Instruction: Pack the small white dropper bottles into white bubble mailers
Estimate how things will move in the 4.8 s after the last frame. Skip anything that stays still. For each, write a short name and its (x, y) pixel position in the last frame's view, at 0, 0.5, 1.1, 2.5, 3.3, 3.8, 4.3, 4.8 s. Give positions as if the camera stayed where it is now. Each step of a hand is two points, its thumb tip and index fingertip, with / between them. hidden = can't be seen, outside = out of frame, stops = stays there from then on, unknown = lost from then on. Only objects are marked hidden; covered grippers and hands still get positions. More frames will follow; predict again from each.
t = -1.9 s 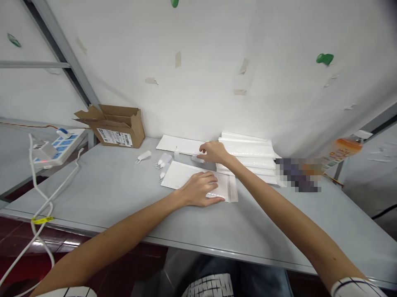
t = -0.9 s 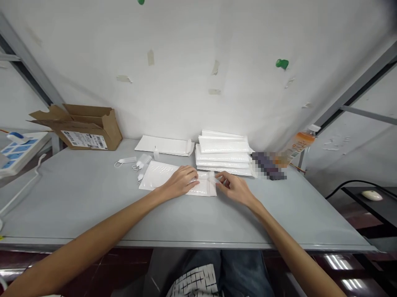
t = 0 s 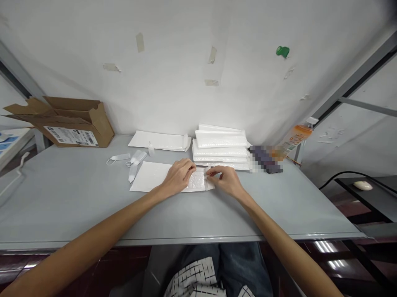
white bubble mailer: (171, 177) (170, 179) (161, 182) (186, 177) (211, 139) (220, 133) stops
white bubble mailer: (159, 140) (159, 140) (159, 140) (159, 140) (159, 140) (159, 140) (160, 141) (154, 130)
left hand: (193, 167)/(194, 172) (192, 168)/(193, 173) (182, 178)/(182, 183) (206, 174)/(203, 169) (201, 142)/(212, 132) (230, 142)/(227, 129) (164, 147)/(170, 141) (161, 126)/(163, 124)
right hand: (210, 177)/(206, 176) (204, 151)/(202, 153) (158, 139)/(156, 143) (230, 165)/(229, 165) (245, 158)/(242, 168) (240, 162)/(239, 173) unknown

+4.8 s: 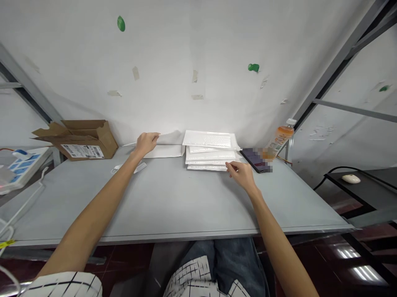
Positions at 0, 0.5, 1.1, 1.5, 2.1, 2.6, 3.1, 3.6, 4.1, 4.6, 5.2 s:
white bubble mailer: (152, 140) (180, 178) (158, 195) (158, 195) (174, 189) (181, 187) stops
small white dropper bottle: (140, 167) (140, 167) (138, 166) (141, 169) (222, 169) (227, 169) (228, 165) (227, 163) (216, 172) (215, 177) (217, 173)
left hand: (157, 137)/(160, 135) (189, 182)/(193, 179) (162, 204)/(163, 198) (163, 204)/(164, 194) (197, 195)/(193, 181) (204, 181)/(202, 186) (204, 181)/(202, 185) (202, 180)/(201, 185) stops

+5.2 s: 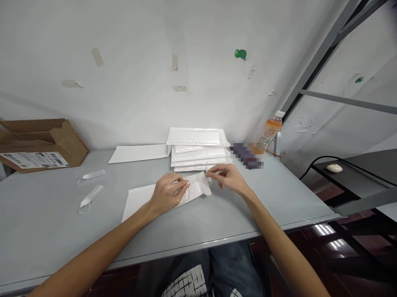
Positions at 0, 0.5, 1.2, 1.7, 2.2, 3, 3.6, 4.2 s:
white bubble mailer: (165, 196) (166, 195) (162, 196) (165, 194) (166, 192) (187, 177) (198, 134) hidden
small white dropper bottle: (207, 174) (216, 168) (200, 183) (201, 183) hidden hidden hidden hidden
left hand: (188, 183)/(189, 187) (188, 183)/(189, 187) (188, 182)/(189, 186) (188, 182)/(190, 184) (186, 179)/(189, 182) (179, 187)/(192, 164) (198, 138)/(192, 124) (110, 185)/(100, 170)
right hand: (206, 179)/(204, 180) (213, 166)/(214, 166) (202, 190)/(197, 191) (203, 186)/(200, 185) (205, 180)/(200, 177) (221, 166)/(218, 169) (218, 176)/(215, 177) (151, 170)/(150, 163)

